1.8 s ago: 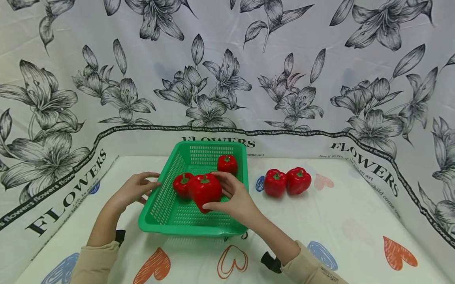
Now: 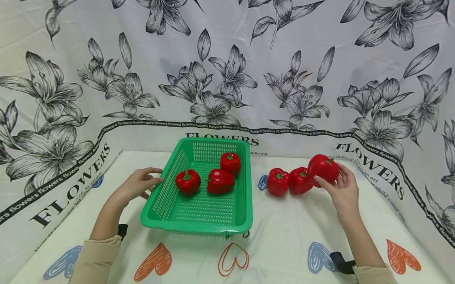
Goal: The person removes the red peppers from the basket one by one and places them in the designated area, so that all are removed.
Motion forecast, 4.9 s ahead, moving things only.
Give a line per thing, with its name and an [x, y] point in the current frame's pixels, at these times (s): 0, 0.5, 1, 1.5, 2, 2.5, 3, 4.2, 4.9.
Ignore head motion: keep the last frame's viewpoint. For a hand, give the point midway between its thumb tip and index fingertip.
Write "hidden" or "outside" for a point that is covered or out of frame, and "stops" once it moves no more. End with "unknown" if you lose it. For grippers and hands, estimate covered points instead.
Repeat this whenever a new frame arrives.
red bell pepper: [323, 170] [332, 173] [330, 177] [336, 181] [311, 162] stops
right hand: [326, 169] [335, 171] [334, 174] [340, 177] [336, 181] [328, 179] [308, 184] [311, 182] [307, 180]

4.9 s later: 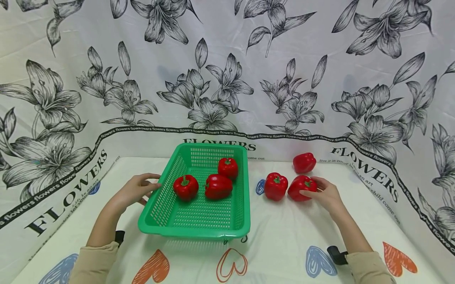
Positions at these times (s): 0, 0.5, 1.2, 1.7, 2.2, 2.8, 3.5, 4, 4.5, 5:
red bell pepper: [304, 163] [304, 163] [304, 163] [304, 163] [304, 163] [303, 160] [305, 161] [309, 167] [313, 172] [313, 175]
right hand: [304, 184] [299, 181] [298, 180] [313, 168] [313, 163] [306, 158] [309, 160] unknown

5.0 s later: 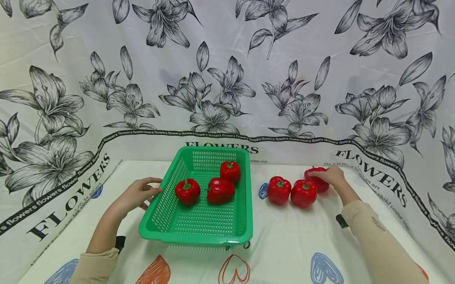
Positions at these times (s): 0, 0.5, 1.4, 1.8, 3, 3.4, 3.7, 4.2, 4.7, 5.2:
red bell pepper: [317, 179] [324, 183] [329, 191] [333, 195] stops
right hand: [317, 175] [325, 178] [330, 186] [337, 195] [337, 176] [330, 170] [316, 166] [285, 166] [255, 169] [236, 171]

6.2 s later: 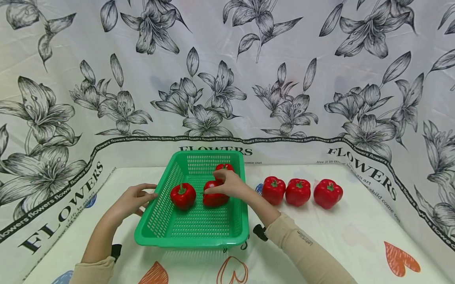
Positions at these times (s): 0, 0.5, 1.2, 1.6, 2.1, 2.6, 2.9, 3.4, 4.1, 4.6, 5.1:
red bell pepper: [215, 194] [215, 194] [214, 194] [215, 195] [214, 195] [215, 193] [212, 192] [217, 189] [237, 180] [258, 184] [268, 201]
right hand: [204, 182] [200, 185] [204, 191] [205, 192] [205, 194] [207, 192] [207, 188] [214, 186] [239, 177] [261, 182] [270, 196]

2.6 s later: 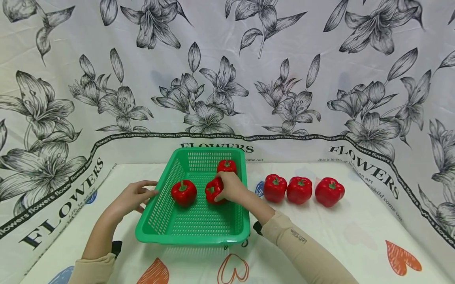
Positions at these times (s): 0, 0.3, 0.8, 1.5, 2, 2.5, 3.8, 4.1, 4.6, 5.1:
red bell pepper: [216, 191] [214, 189] [218, 187] [239, 178] [260, 182] [269, 199] [275, 213] [277, 212] stops
right hand: [208, 189] [208, 186] [216, 183] [240, 175] [263, 180] [271, 194] [276, 209] [279, 209] [280, 204] [276, 191]

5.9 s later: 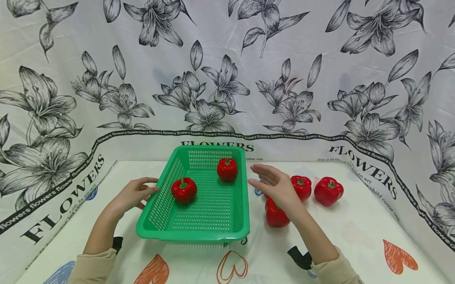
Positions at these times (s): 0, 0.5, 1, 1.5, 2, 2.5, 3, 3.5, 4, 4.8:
red bell pepper: [183, 190] [183, 190] [183, 190] [183, 190] [183, 190] [183, 190] [184, 190] [184, 189] [187, 189] [185, 180]
right hand: [248, 174] [231, 160] [213, 144] [193, 140] [180, 151] [176, 169] [178, 184] [178, 185] [180, 186] [179, 176]

